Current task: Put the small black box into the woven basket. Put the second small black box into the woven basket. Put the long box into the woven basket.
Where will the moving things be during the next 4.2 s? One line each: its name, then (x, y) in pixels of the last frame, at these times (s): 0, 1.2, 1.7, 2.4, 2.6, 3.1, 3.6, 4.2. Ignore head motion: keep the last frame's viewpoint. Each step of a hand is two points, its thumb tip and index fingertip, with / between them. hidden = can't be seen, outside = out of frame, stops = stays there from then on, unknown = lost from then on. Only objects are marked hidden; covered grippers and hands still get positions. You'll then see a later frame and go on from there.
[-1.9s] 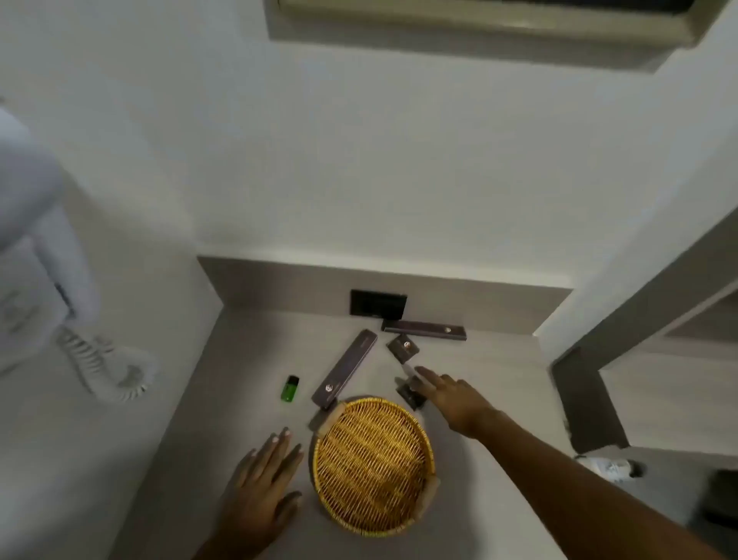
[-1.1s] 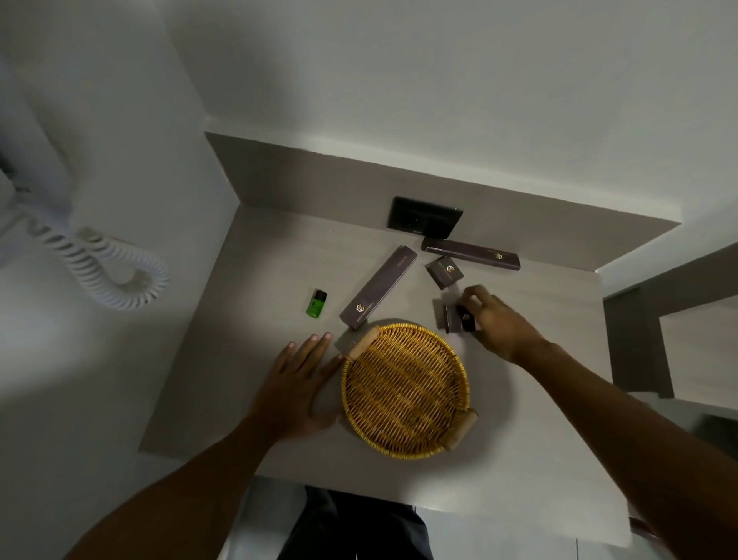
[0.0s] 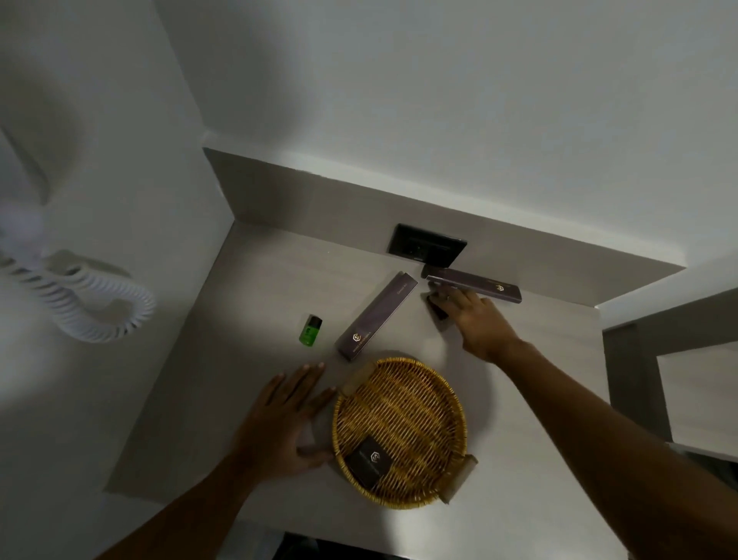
small black box: (438, 304) (433, 335) (401, 423) (396, 427) (393, 431) stops
long narrow brown box: (377, 315) (377, 315) (377, 315) (377, 315) (377, 315) (377, 315) (400, 301) (377, 391)
right hand: (463, 335)/(435, 293) (444, 349)/(430, 316) (400, 446)/(402, 401) (389, 447)/(406, 412) (388, 445)/(404, 421) (413, 320)/(415, 292) (441, 301)/(429, 276) (409, 386)/(393, 359)

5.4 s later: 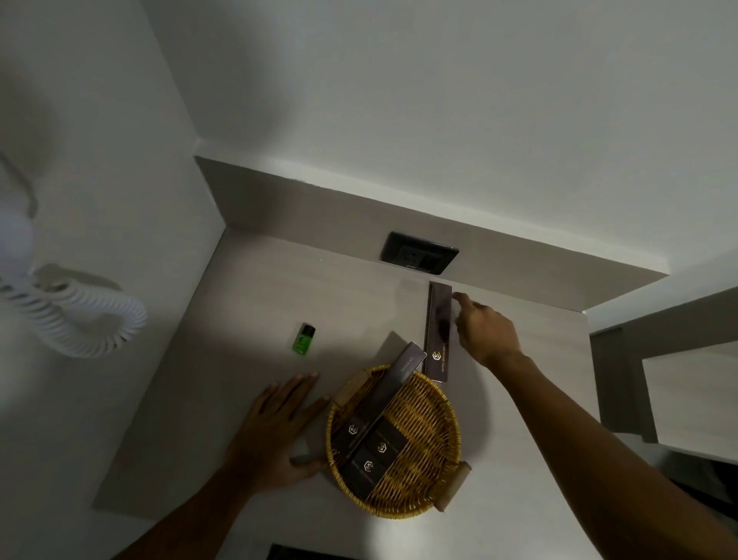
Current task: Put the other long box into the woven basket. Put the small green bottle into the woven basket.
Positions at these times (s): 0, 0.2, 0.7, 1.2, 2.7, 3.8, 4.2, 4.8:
long wide brown box: (438, 330) (435, 334) (489, 376) (483, 384) (422, 471) stops
small green bottle: (303, 339) (303, 339) (303, 339) (303, 339) (306, 346) (387, 390) (420, 408) (420, 408)
left hand: (325, 468)/(325, 398) (326, 467)/(325, 397) (327, 457)/(324, 395) (326, 458)/(324, 393) (329, 461)/(321, 399) (329, 459)/(325, 396) (333, 469)/(323, 404) (359, 406)/(354, 381)
right hand: (452, 331)/(448, 299) (447, 343)/(422, 309) (512, 390)/(482, 376) (496, 400)/(475, 371) (317, 342)/(299, 329) (408, 415)/(421, 392) (443, 454)/(459, 409) (454, 476)/(480, 463)

